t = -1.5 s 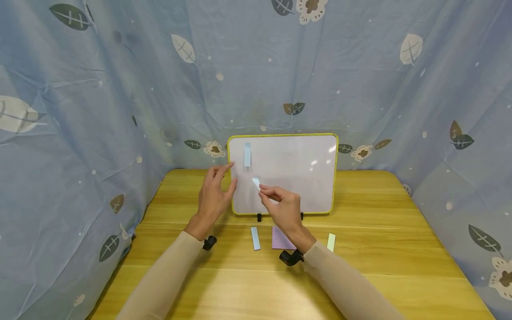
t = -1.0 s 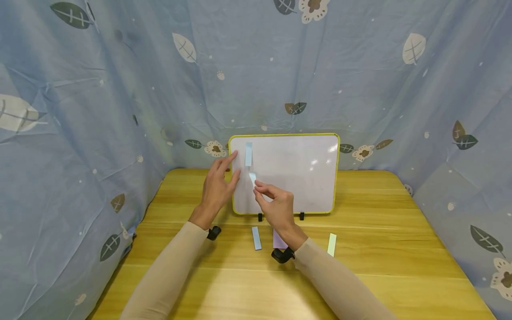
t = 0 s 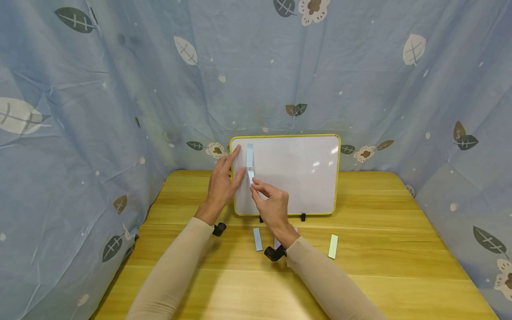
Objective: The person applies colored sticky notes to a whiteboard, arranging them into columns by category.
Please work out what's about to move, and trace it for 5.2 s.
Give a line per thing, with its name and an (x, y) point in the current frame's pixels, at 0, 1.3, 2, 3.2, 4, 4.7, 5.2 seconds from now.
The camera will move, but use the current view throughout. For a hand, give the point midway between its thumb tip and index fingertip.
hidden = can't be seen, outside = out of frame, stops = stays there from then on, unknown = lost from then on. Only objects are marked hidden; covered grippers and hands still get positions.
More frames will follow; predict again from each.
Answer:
left hand: (239, 157) (241, 157) (240, 157) (242, 155) (242, 159) (239, 165) (239, 172)
right hand: (249, 187) (247, 186) (246, 187) (246, 191) (252, 194) (256, 201) (259, 207)

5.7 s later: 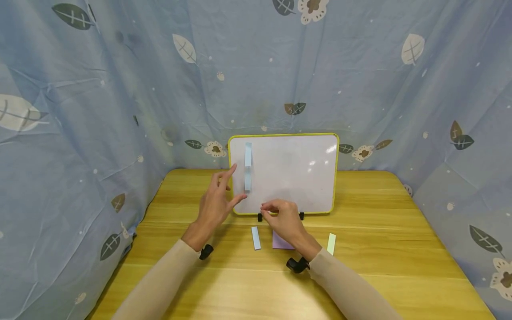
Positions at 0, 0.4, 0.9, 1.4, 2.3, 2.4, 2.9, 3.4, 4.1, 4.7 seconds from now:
left hand: (239, 181) (244, 197) (249, 224) (250, 238) (251, 241) (251, 241) (249, 241) (250, 241) (253, 242) (254, 239)
right hand: (259, 211) (260, 215) (261, 218) (261, 222) (255, 243) (254, 243) (254, 247) (255, 245) (255, 238) (258, 231)

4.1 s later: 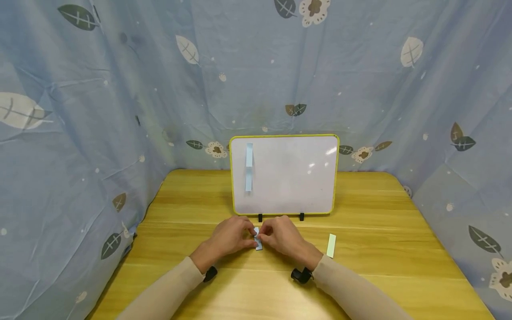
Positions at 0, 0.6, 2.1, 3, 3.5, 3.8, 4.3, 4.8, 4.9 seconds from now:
light blue sticky note strip: (257, 233) (260, 230) (264, 228) (265, 225) (267, 221) (268, 218) (268, 212) (265, 208) (265, 206)
right hand: (256, 238) (258, 231) (268, 226) (269, 224) (272, 221) (273, 220) (273, 216) (269, 214) (268, 214)

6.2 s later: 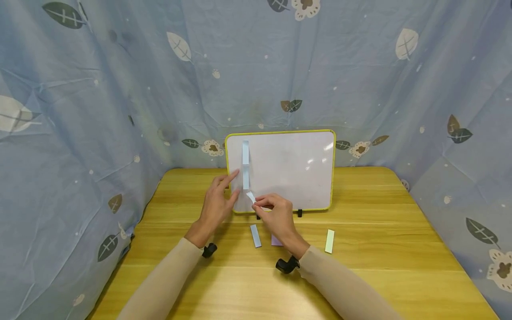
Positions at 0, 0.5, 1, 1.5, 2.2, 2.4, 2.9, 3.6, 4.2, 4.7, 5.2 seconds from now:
left hand: (236, 181) (237, 178) (237, 178) (239, 177) (241, 176) (242, 176) (241, 176) (241, 180) (239, 184) (239, 186) (252, 200)
right hand: (251, 206) (247, 203) (246, 203) (245, 204) (243, 208) (243, 209) (245, 212) (252, 212) (260, 214) (265, 215) (273, 218)

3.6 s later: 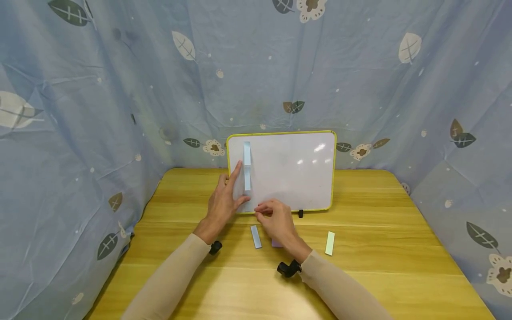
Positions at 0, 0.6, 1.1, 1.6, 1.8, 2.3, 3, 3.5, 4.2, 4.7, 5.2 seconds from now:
left hand: (242, 181) (240, 184) (241, 187) (253, 201) (259, 211) (272, 232) (274, 239) stops
right hand: (253, 213) (261, 215) (266, 216) (274, 219) (276, 220) (282, 225) (284, 233) (282, 238) (279, 242) (279, 242) (280, 237)

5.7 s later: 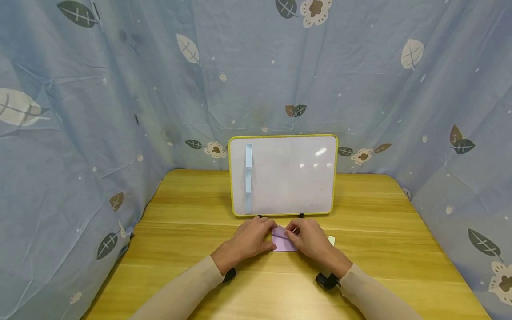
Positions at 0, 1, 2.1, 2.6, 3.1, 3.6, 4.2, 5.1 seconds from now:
purple square sticky note: (282, 233) (286, 230) (292, 222) (298, 201) (295, 189) (289, 178) (286, 169) (277, 153)
left hand: (274, 238) (275, 244) (275, 245) (275, 245) (275, 247) (276, 232) (266, 182) (255, 141)
right hand: (283, 234) (287, 230) (295, 218) (302, 204) (298, 195) (292, 188) (288, 179) (277, 163)

